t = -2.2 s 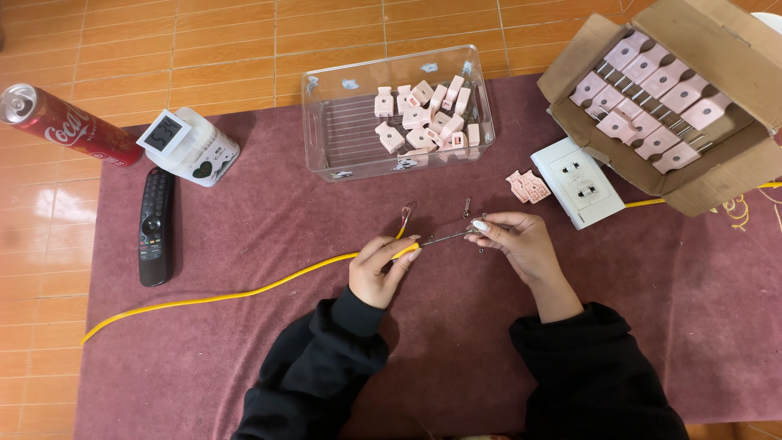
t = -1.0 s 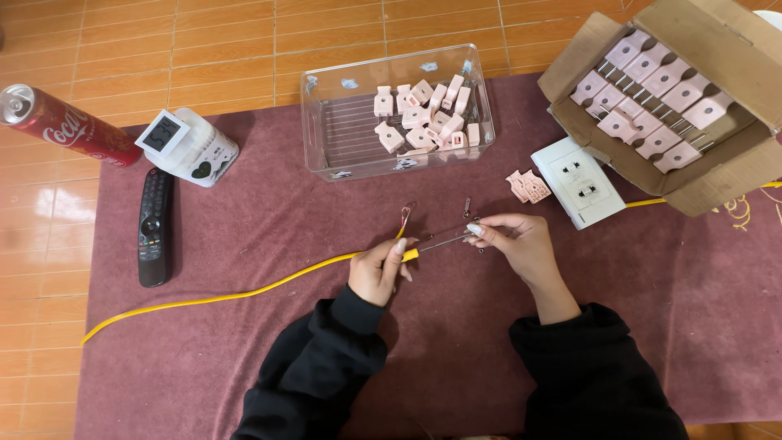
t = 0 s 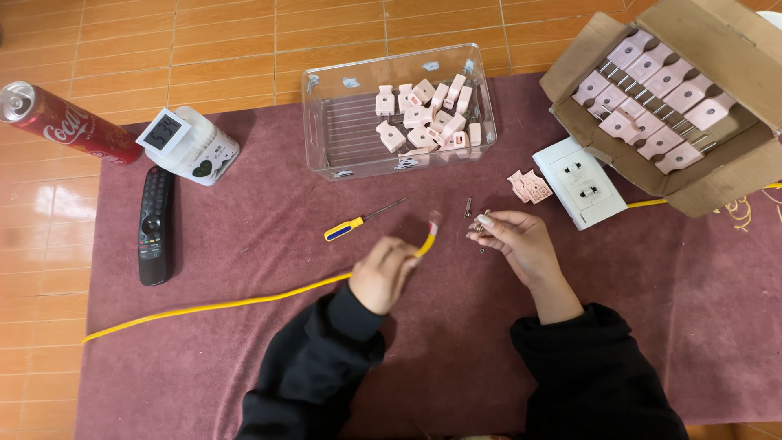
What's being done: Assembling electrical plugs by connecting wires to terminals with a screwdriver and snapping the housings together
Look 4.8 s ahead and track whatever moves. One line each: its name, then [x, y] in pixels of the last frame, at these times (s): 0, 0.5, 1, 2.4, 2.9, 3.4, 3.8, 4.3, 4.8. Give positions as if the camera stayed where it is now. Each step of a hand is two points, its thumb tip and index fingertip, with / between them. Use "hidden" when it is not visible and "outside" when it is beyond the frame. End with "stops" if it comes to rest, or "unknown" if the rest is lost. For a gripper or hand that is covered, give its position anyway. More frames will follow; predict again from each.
yellow and blue screwdriver: [359, 221] [359, 221] [359, 221] [402, 241] [408, 258] stops
metal plug prong: [480, 227] [468, 250] [468, 254] [485, 230] [471, 239] stops
left hand: [417, 259]/[414, 254] [439, 274]/[440, 272] [438, 276]/[439, 273] [406, 256]/[399, 233] [404, 256]/[410, 255] [384, 240]/[401, 259] [387, 242]/[401, 265] [404, 255]/[405, 233] [403, 260]/[408, 240]
right hand: [486, 221]/[483, 217] [469, 241]/[466, 238] [467, 246]/[465, 247] [491, 218]/[491, 213] [477, 227]/[478, 222] [469, 233]/[472, 226] stops

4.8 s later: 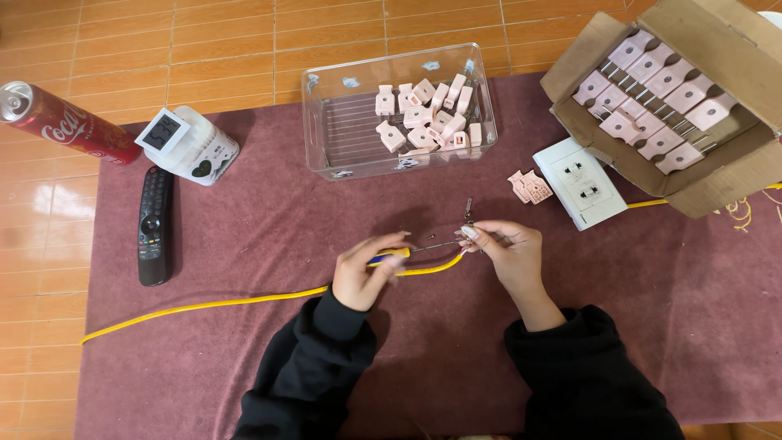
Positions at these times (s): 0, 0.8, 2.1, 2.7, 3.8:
yellow and blue screwdriver: [406, 252] [422, 263] [424, 268] [424, 272] [416, 266]
metal plug prong: [466, 240] [470, 225] [466, 223] [463, 229] hidden
metal plug prong: [468, 208] [468, 208] [472, 221] [465, 216] [463, 223]
left hand: [402, 260]/[407, 239] [421, 266]/[421, 256] [421, 270]/[420, 264] [422, 274]/[420, 270] [421, 273]/[415, 268]
right hand: [467, 230]/[470, 222] [482, 213]/[480, 208] [480, 219]/[477, 211] [465, 228]/[463, 218] [475, 231]/[469, 222]

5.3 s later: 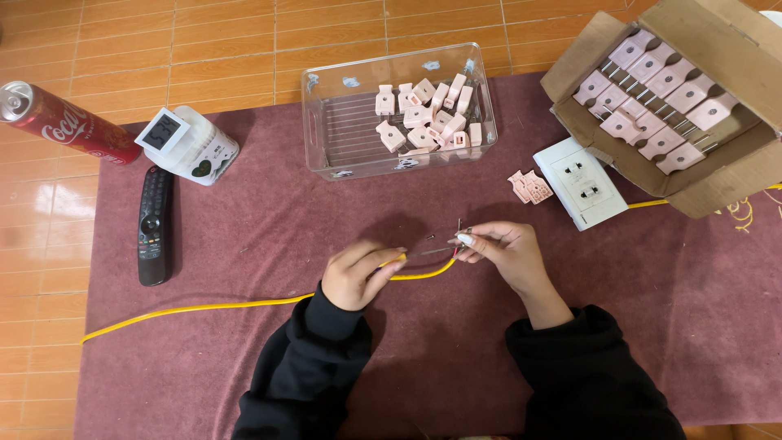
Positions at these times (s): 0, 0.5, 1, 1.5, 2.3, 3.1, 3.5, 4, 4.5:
yellow and blue screwdriver: [402, 257] [401, 255] [403, 254] [377, 216] [369, 216] stops
metal plug prong: [459, 232] [461, 233] [462, 232] [461, 221] [455, 213] [435, 196] [408, 181] [458, 205] [463, 213]
pink plug housing half: [520, 187] [520, 187] [520, 187] [520, 187] [488, 200] [491, 208] [495, 204] [481, 217] [467, 224]
left hand: [400, 262]/[403, 253] [381, 246]/[393, 230] [392, 257]/[407, 247] [405, 246]/[406, 224] [423, 266]/[425, 257] [414, 252]/[417, 244] [400, 245]/[405, 235] [423, 266]/[439, 253] [420, 262]/[439, 250]
right hand: [469, 238]/[464, 231] [469, 239]/[465, 232] [469, 239]/[466, 233] [469, 228]/[467, 222] [473, 218]/[472, 204] [477, 215]/[506, 202] [499, 208]/[494, 194] [476, 216]/[471, 204] [467, 233]/[461, 210]

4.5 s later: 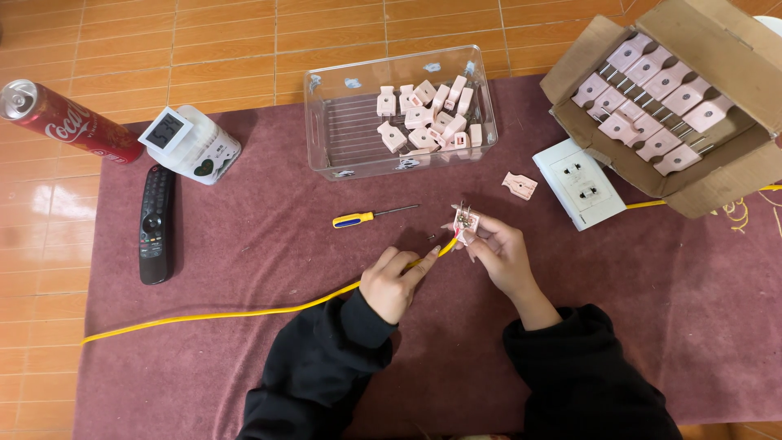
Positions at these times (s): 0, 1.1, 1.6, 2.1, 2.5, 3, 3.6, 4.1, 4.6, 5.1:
metal plug prong: [463, 214] [464, 213] [461, 219] [448, 230] [428, 248] [430, 253] [425, 246] [425, 247] [425, 243] [429, 239]
pink plug housing half: [467, 225] [466, 227] [465, 232] [455, 242] [434, 263] [431, 273] [432, 264] [432, 264] [433, 260] [436, 255]
pink plug housing half: [519, 186] [519, 186] [519, 186] [519, 186] [519, 186] [519, 186] [519, 186] [519, 186] [519, 186] [446, 218]
left hand: [420, 263]/[439, 251] [420, 267]/[439, 254] [423, 270]/[438, 259] [433, 266]/[434, 251] [423, 247]/[427, 249] [427, 250]/[433, 257] [423, 251]/[424, 246] [422, 250]/[425, 242] [423, 246]/[419, 236] [530, 191]/[536, 178]
right hand: [467, 233]/[461, 211] [461, 230]/[456, 215] [459, 231]/[452, 219] [455, 242]/[446, 233] [433, 266]/[422, 262] [428, 273]/[420, 275] [430, 265]/[420, 264] [429, 265]/[419, 263] [430, 263]/[421, 261] [441, 252]/[434, 248]

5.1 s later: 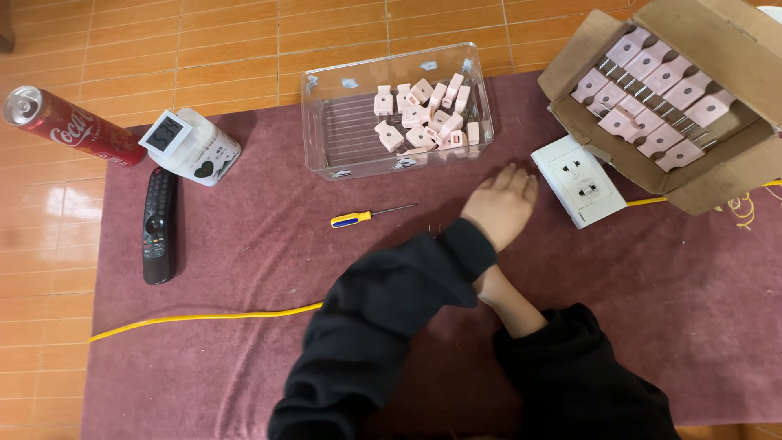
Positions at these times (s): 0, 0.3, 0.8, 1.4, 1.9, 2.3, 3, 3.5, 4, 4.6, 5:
yellow and blue screwdriver: [368, 215] [368, 215] [368, 215] [368, 215] [368, 215] [366, 214] [391, 240] [392, 241] [398, 246] [403, 246] [414, 249]
metal plug prong: [427, 239] [429, 237] [434, 232] [430, 238] [433, 232] [472, 209] [455, 214] stops
pink plug housing half: [434, 255] [436, 252] [439, 247] [442, 257] [443, 252] [477, 232] [464, 232] stops
pink plug housing half: [457, 211] [426, 225] [379, 246] [431, 258] [436, 249] [475, 228] [462, 229] stops
small dark screw: [430, 235] [430, 235] [430, 235] [430, 235] [430, 235] [430, 235] [430, 235] [443, 232] [438, 242] [455, 234] [463, 232]
left hand: [527, 191]/[533, 177] [521, 191]/[520, 188] [385, 269]/[378, 223] [435, 281]/[435, 254] [437, 270]/[443, 252] [353, 237]/[353, 208] [392, 251]/[394, 236] [378, 244]/[389, 231] [389, 251]/[396, 240] [391, 256]/[402, 240] [401, 262]/[412, 241]
right hand: [439, 253]/[432, 249] [440, 252]/[434, 249] [434, 245]/[424, 248] [434, 258]/[426, 252] [430, 275]/[428, 261] [467, 234]/[458, 224] [460, 237]/[458, 231] [457, 243]/[457, 234] [464, 240]/[463, 237] stops

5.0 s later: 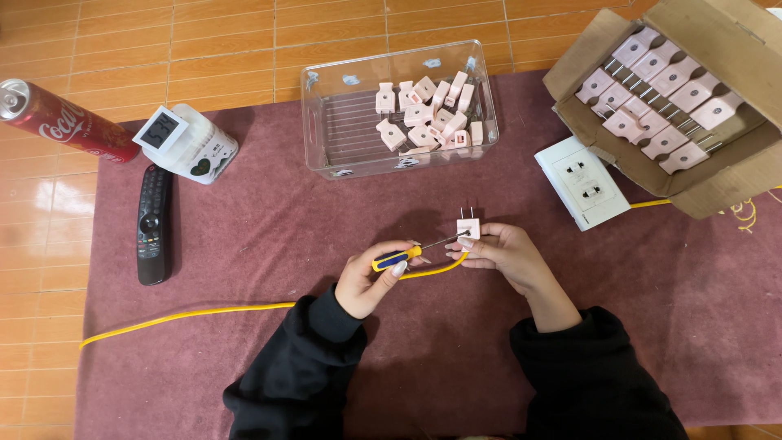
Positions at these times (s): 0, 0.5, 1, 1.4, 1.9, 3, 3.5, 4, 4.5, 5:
yellow and blue screwdriver: [415, 251] [417, 250] [431, 254] [431, 253] [399, 233] [406, 251] [407, 254] [405, 253] [400, 251] [418, 266]
metal plug prong: [462, 214] [462, 213] [481, 196] [484, 198] [470, 202] [465, 201] [469, 197] [464, 200] [470, 198] [460, 204]
pink plug housing half: [469, 232] [469, 232] [489, 223] [491, 223] [478, 226] [472, 223] [472, 221] [472, 223] [476, 219] [466, 225]
pink plug housing half: [468, 229] [468, 229] [489, 218] [491, 218] [477, 221] [472, 219] [472, 217] [470, 219] [476, 215] [466, 221]
small dark screw: [466, 232] [467, 235] [463, 229] [460, 224] [456, 218] [460, 216] [463, 220] [461, 217] [457, 217] [462, 228]
left hand: [402, 264]/[414, 242] [401, 262]/[412, 246] [416, 262]/[426, 245] [420, 259]/[431, 244] [381, 238]/[394, 225] [397, 263]/[405, 246] [398, 265]/[405, 248] [398, 266]/[405, 250] [399, 263]/[399, 248] [416, 278]/[420, 265]
right hand: [463, 241]/[464, 238] [465, 242]/[464, 239] [488, 226]/[484, 221] [491, 227]/[485, 221] [479, 232]/[472, 220] [470, 231]/[465, 220] [465, 229]/[468, 223] [470, 230]/[465, 220] [471, 225]/[472, 223] [462, 237]/[465, 225]

